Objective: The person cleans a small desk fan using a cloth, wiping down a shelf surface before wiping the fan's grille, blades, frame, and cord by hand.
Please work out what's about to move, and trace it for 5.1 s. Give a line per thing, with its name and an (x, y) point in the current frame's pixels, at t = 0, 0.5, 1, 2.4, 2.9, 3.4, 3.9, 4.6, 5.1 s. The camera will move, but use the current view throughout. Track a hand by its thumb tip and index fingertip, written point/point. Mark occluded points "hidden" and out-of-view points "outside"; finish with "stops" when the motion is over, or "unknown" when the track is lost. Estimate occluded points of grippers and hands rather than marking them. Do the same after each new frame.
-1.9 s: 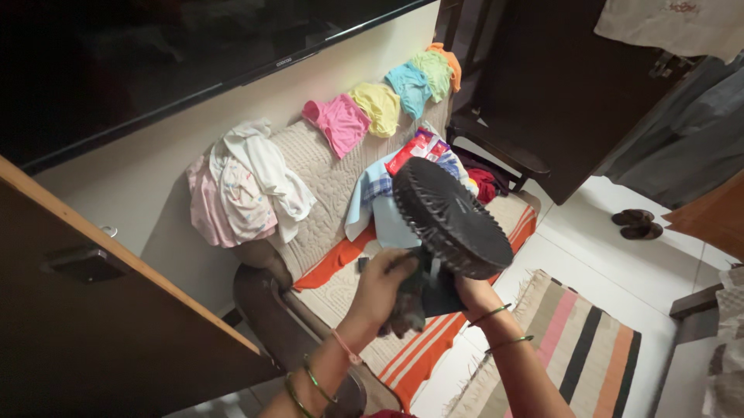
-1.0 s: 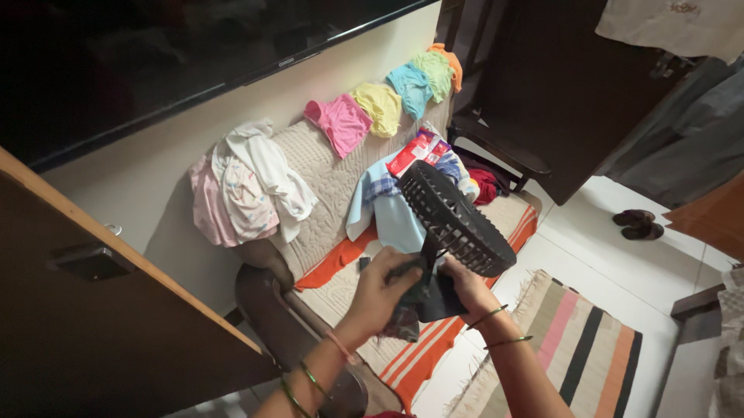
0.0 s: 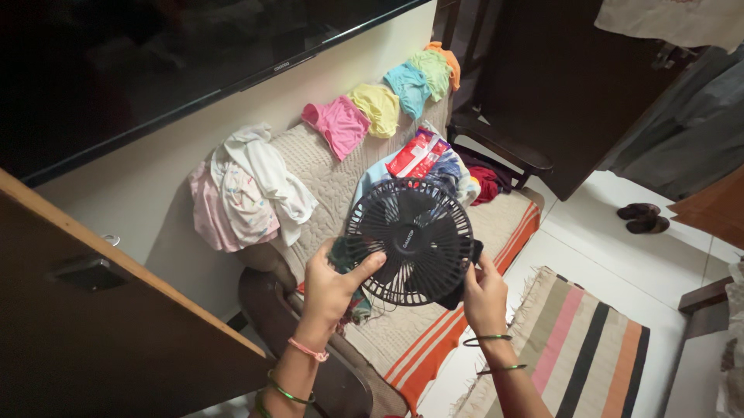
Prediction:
small black desk fan: (409, 242) (425, 250) (471, 287) (479, 297) (481, 302) (488, 300) (459, 302) (489, 267) (532, 280)
dark green cleaning cloth: (346, 265) (376, 283) (442, 253) (452, 327) (424, 293) (475, 297) (472, 249) (468, 312) (424, 294)
left hand: (382, 257)/(370, 247) (415, 283)/(376, 263) (453, 277)/(434, 248) (435, 322)/(438, 308) (415, 290)/(413, 280) (468, 305)/(456, 299) (465, 245)/(459, 244) (477, 341)/(480, 336) (424, 314)/(419, 304)
right hand: (468, 259)/(468, 244) (460, 259)/(459, 247) (453, 259)/(445, 253) (458, 274)/(447, 273) (476, 270)/(463, 269) (495, 251)/(481, 255) (503, 247)/(498, 241) (495, 233)/(504, 233) (506, 251)/(514, 249)

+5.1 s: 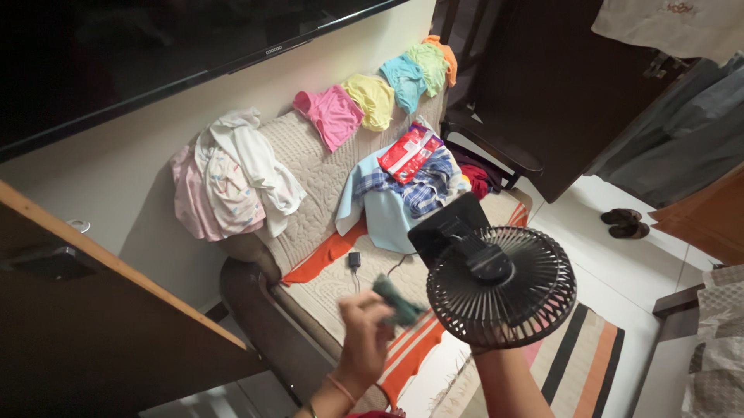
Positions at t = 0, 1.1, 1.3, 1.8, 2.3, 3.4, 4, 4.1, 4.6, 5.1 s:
small black desk fan: (498, 282) (600, 289) (548, 296) (533, 300) (620, 294) (488, 302) (533, 288) (551, 281) (648, 191) (613, 179)
dark green cleaning cloth: (398, 303) (338, 318) (352, 278) (431, 275) (338, 321) (392, 278) (400, 305) (391, 303) (366, 318) (337, 328)
black power adapter with cord: (355, 260) (355, 260) (355, 260) (355, 260) (355, 260) hidden (366, 294) (365, 310) (359, 359) (341, 347)
left hand: (398, 323)/(393, 314) (338, 326)/(333, 314) (353, 288)/(344, 278) (429, 282)/(423, 267) (329, 332)/(327, 315) (390, 287)/(389, 271) (392, 317)/(390, 300) (384, 317)/(381, 299) (370, 330)/(359, 314) (336, 335)/(328, 326)
right hand: (473, 256)/(480, 253) (531, 260)/(533, 256) (506, 266)/(504, 262) (484, 263)/(475, 258) (530, 256)/(539, 244) (466, 276)/(452, 268) (512, 251)/(502, 244) (528, 238)/(520, 233) (532, 144)/(532, 151) (511, 142)/(517, 154)

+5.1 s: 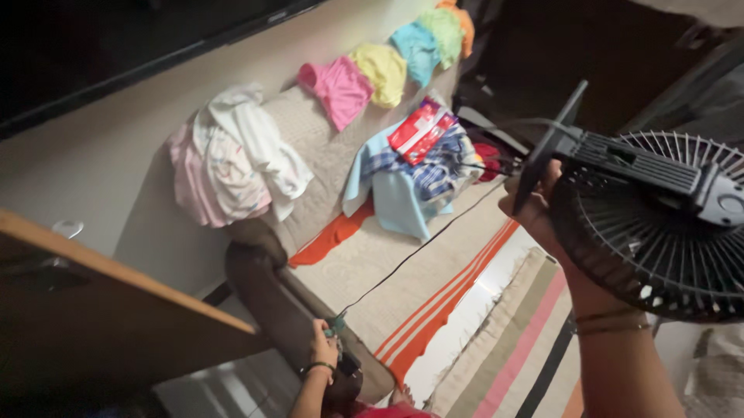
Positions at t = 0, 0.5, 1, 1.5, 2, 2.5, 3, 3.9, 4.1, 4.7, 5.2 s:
small black desk fan: (668, 221) (523, 238) (422, 287) (419, 285) (381, 246) (371, 240) stops
dark green cleaning cloth: (335, 326) (318, 315) (339, 288) (312, 280) (305, 292) (323, 275) (326, 264) (351, 238) (342, 233) (341, 238) (353, 228)
black power adapter with cord: (348, 366) (337, 336) (328, 312) (303, 282) (297, 278) (313, 257) (338, 233) hidden hidden (315, 201) hidden
left hand: (334, 334)/(326, 324) (323, 316)/(311, 312) (338, 291)/(341, 296) (310, 283)/(319, 289) (303, 294)/(309, 300) (323, 276)/(325, 279) (321, 260)/(314, 254) (350, 243)/(342, 232) (339, 231)/(330, 232) (337, 237)/(345, 244) (333, 241)/(331, 220)
right hand: (556, 165)/(561, 179) (497, 216)/(487, 217) (431, 288)/(409, 284) (421, 279)/(414, 278) (396, 270)/(404, 274) (369, 269)/(368, 273) (373, 260)/(360, 265) (351, 231)/(336, 224) (354, 232)/(342, 227) (354, 224)/(334, 225) (367, 222)/(348, 214)

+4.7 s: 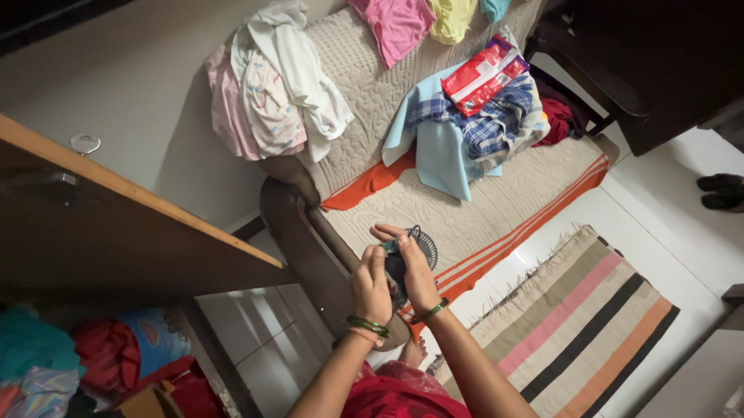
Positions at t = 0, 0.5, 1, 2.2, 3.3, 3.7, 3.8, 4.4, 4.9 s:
dark green cleaning cloth: (388, 248) (410, 249) (399, 245) (407, 253) (395, 252) (383, 237) (367, 239) (395, 256) (388, 246)
black power adapter with cord: (395, 267) hidden hidden hidden hidden (398, 263) (403, 258) (418, 261) (415, 248)
left hand: (385, 249)/(391, 254) (384, 263)/(383, 233) (397, 249)/(392, 238) (398, 257)/(399, 244) (381, 259)/(375, 235) (370, 235)/(377, 234) (354, 237)/(367, 232) (391, 258)/(387, 247) (393, 249)/(386, 237)
right hand: (408, 237)/(381, 231) (423, 235)/(400, 220) (410, 247)/(397, 235) (406, 260)/(397, 257) (410, 257)/(399, 250) (415, 261)/(405, 250) (422, 261)/(413, 248) (433, 256)/(422, 244) (436, 242)/(421, 231)

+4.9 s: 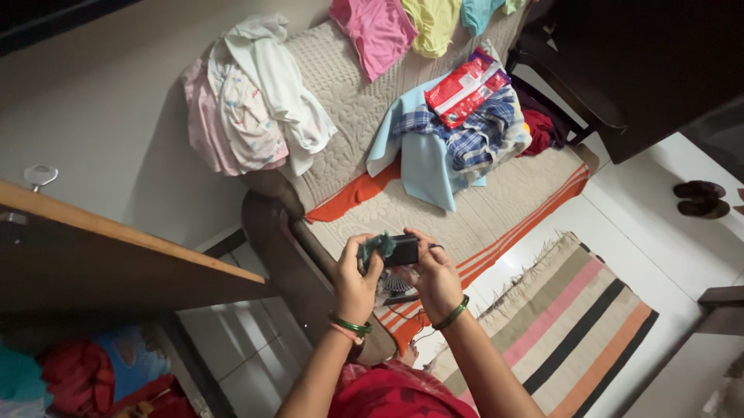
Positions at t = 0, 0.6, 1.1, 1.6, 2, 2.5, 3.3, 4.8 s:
dark green cleaning cloth: (375, 250) (347, 251) (408, 249) (402, 246) (387, 246) (351, 241) (391, 247) (400, 248)
black power adapter with cord: (402, 250) (405, 240) (412, 265) (409, 261) (406, 257) (382, 244) (409, 250) (415, 257)
left hand: (380, 253)/(373, 242) (343, 252)/(340, 233) (399, 251)/(396, 233) (404, 245)/(383, 218) (389, 248)/(383, 238) (345, 242)/(349, 239) (380, 244)/(372, 243) (393, 247)/(388, 245)
right hand: (423, 242)/(407, 232) (432, 238)/(417, 230) (410, 248)/(401, 257) (417, 232)/(391, 219) (418, 237)/(391, 219) (391, 250)/(380, 227) (401, 252)/(410, 239) (422, 243)/(418, 237)

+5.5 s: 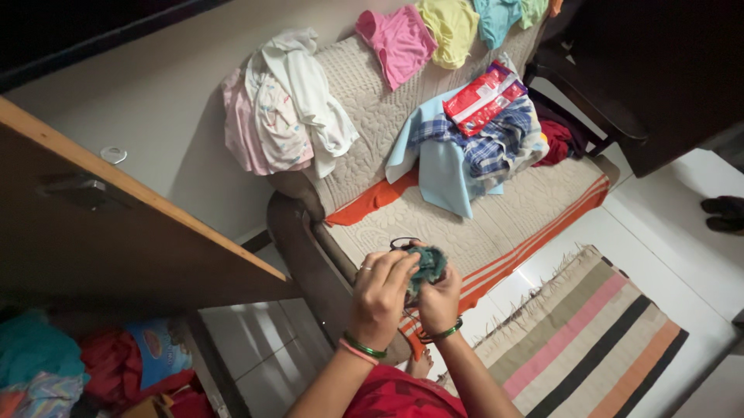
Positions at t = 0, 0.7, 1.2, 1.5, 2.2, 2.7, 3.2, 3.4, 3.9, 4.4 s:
dark green cleaning cloth: (427, 265) (426, 267) (396, 281) (393, 284) (381, 303) (438, 273) (395, 264) (411, 269) (408, 242) (357, 269)
black power adapter with cord: hidden hidden (421, 271) (418, 281) (421, 266) (422, 260) (423, 255) (423, 257) (420, 248) (416, 239)
left hand: (412, 267)/(414, 252) (411, 269)/(413, 254) (374, 265)/(374, 258) (386, 256)/(394, 256) (377, 281)/(374, 277) (423, 268)/(421, 255) (372, 255)/(374, 248) (397, 259)/(400, 250) (388, 243)/(384, 231) (342, 254)/(342, 249)
right hand: (415, 268)/(416, 244) (416, 274)/(415, 246) (428, 255)/(416, 246) (418, 259)/(413, 267) (430, 250)/(415, 257) (430, 247)/(422, 255) (434, 238)/(424, 249) (428, 240)/(421, 253) (411, 250)/(410, 222) (423, 243)/(431, 218)

